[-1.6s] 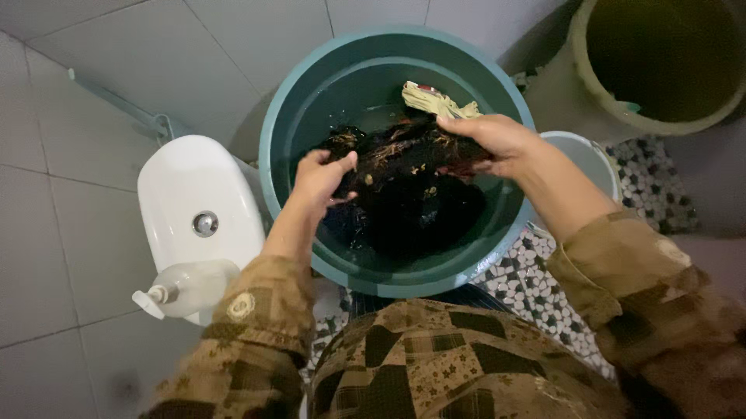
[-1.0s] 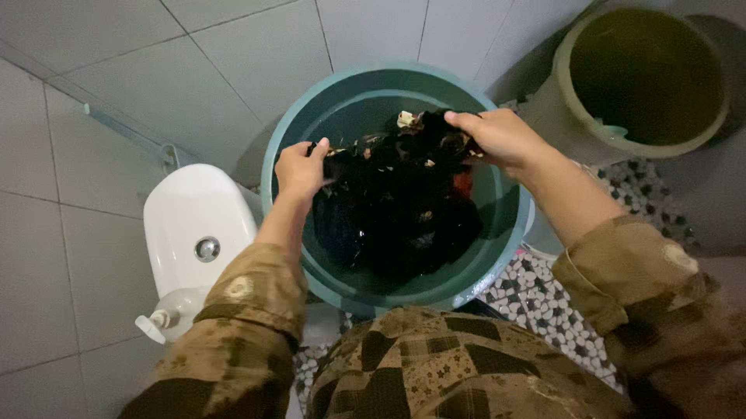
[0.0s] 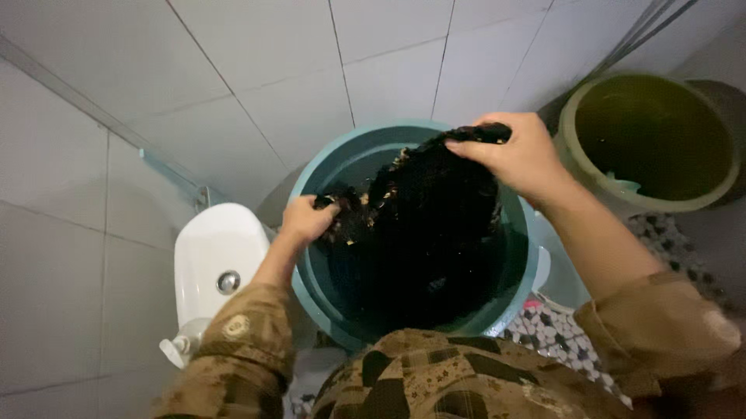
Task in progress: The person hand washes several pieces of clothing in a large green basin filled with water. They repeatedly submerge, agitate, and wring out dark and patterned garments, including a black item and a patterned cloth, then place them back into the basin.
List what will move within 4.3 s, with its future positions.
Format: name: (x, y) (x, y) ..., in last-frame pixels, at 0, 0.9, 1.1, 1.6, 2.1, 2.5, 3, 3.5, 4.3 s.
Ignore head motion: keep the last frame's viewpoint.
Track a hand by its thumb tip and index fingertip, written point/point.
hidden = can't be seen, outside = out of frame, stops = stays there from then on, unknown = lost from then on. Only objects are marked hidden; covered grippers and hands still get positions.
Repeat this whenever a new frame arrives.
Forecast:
black garment with tan batik pattern: (420, 221) (398, 204) (387, 218) (419, 215) (395, 222) (397, 217) (398, 219) (418, 227) (413, 231)
left hand: (340, 204)/(330, 211) (299, 142)/(297, 147) (302, 156)/(303, 157) (372, 206)/(365, 192) (366, 169)/(388, 171) (378, 170)/(397, 169) (384, 172)/(396, 177) (425, 179)/(421, 182) (401, 173)/(407, 178)
right hand: (460, 150)/(466, 148) (450, 126)/(448, 119) (429, 215)/(430, 188) (441, 151)/(440, 152) (368, 196)/(382, 195) (388, 168)/(406, 177) (387, 183)/(395, 187) (428, 149)/(424, 167) (415, 141)/(423, 179)

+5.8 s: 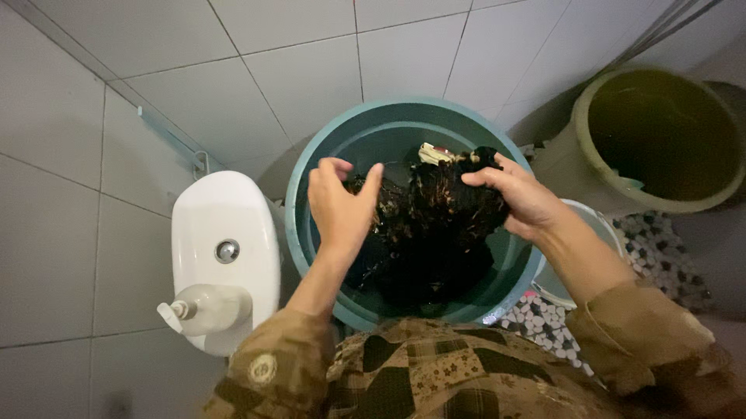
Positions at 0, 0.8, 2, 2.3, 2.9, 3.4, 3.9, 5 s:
black garment with tan batik pattern: (437, 215) (435, 226) (425, 197) (405, 193) (413, 206) (424, 223) (423, 227) (432, 217)
left hand: (381, 170)/(351, 168) (353, 116)/(358, 126) (384, 164)/(429, 197) (399, 161)/(419, 159) (421, 173)/(431, 174) (436, 193)/(446, 196) (429, 200)/(439, 199) (402, 167)/(432, 185)
right hand: (470, 177)/(464, 157) (496, 192)/(494, 179) (427, 164)/(424, 127) (375, 208)/(397, 168) (407, 185)/(426, 186) (426, 188)/(441, 177) (415, 192)/(431, 188) (446, 198)/(441, 192)

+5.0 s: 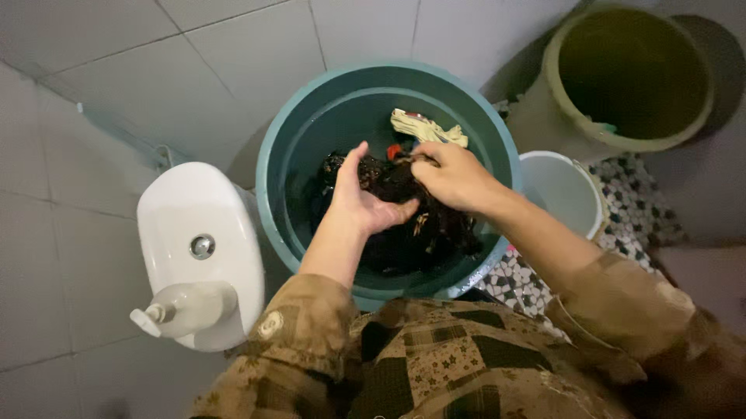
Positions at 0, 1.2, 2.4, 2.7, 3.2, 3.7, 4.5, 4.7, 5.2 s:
black garment with tan batik pattern: (406, 192) (395, 190) (385, 191) (392, 192) (384, 194) (403, 203) (378, 189) (382, 185) (374, 187)
left hand: (368, 142)/(403, 158) (397, 152)/(402, 155) (380, 142)/(409, 168) (392, 151)/(402, 155) (391, 157)/(401, 159) (379, 158)/(395, 162) (348, 136)/(391, 158) (387, 152)/(401, 157) (389, 163)/(398, 169)
right hand: (418, 170)/(412, 164) (390, 190)/(400, 185) (407, 217)/(409, 210) (376, 214)/(404, 175) (367, 185)/(376, 182) (387, 164)/(388, 167) (376, 213)/(394, 206) (354, 225)/(387, 215) (372, 197)/(393, 206)

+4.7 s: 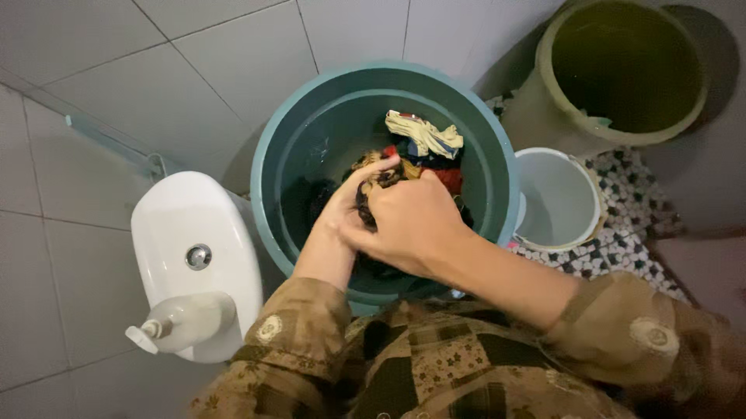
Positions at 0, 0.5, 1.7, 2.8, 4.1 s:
black garment with tan batik pattern: (378, 192) (370, 194) (386, 198) (384, 198) (368, 219)
left hand: (382, 159)/(396, 163) (385, 169)/(394, 174) (385, 134)/(423, 167) (375, 170)/(392, 170) (370, 161)/(395, 181)
right hand: (351, 233)/(384, 222) (368, 204)/(389, 213) (414, 216)/(418, 203) (383, 192)/(404, 204) (341, 235)/(370, 187)

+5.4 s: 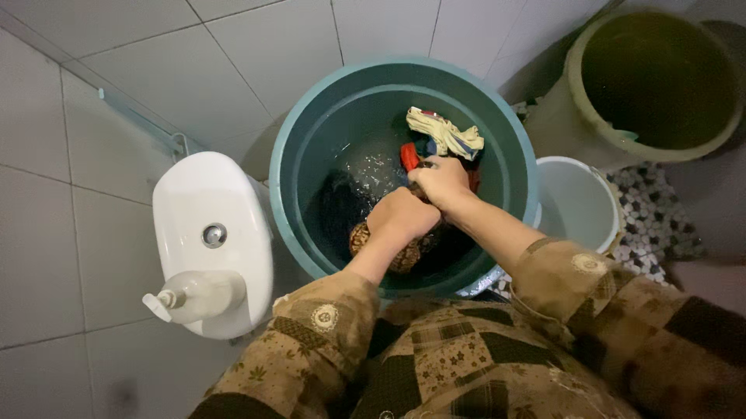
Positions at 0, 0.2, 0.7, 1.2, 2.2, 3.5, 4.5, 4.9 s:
black garment with tan batik pattern: (402, 227) (407, 230) (401, 177) (425, 185) (341, 103) (378, 214) (404, 171) (425, 193)
left hand: (431, 210)/(414, 209) (434, 212)/(416, 211) (379, 116)/(386, 120) (350, 151)/(380, 155) (263, 60)/(302, 52) (351, 211)/(337, 213) (429, 199)/(433, 181) (453, 195)/(443, 187)
right hand: (412, 176)/(419, 172) (411, 176)/(418, 179) (449, 183)/(424, 194) (434, 176)/(419, 166) (383, 210)/(397, 143) (405, 239)/(405, 153) (385, 157)/(374, 92) (400, 146)/(410, 128)

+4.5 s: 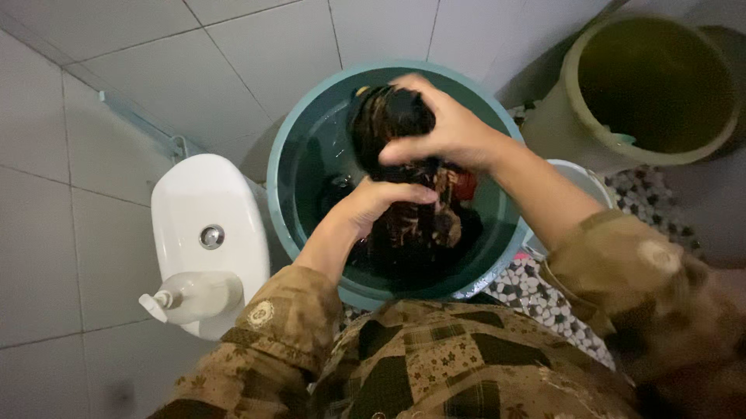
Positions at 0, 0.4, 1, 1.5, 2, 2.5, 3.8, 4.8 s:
black garment with tan batik pattern: (406, 169) (427, 192) (406, 171) (387, 157) (410, 156) (409, 123) (388, 161) (403, 143)
left hand: (430, 196)/(435, 180) (455, 193)/(446, 186) (421, 155)/(422, 169) (390, 105)/(382, 109) (384, 150)/(403, 155) (432, 190)/(415, 186) (392, 125)/(390, 130) (448, 160)/(441, 154)
right hand: (387, 154)/(377, 91) (403, 145)/(412, 128) (432, 139)/(410, 140) (386, 186)/(404, 170) (401, 137)/(390, 140) (394, 146)/(401, 130) (387, 197)/(402, 173) (462, 118)/(435, 119)

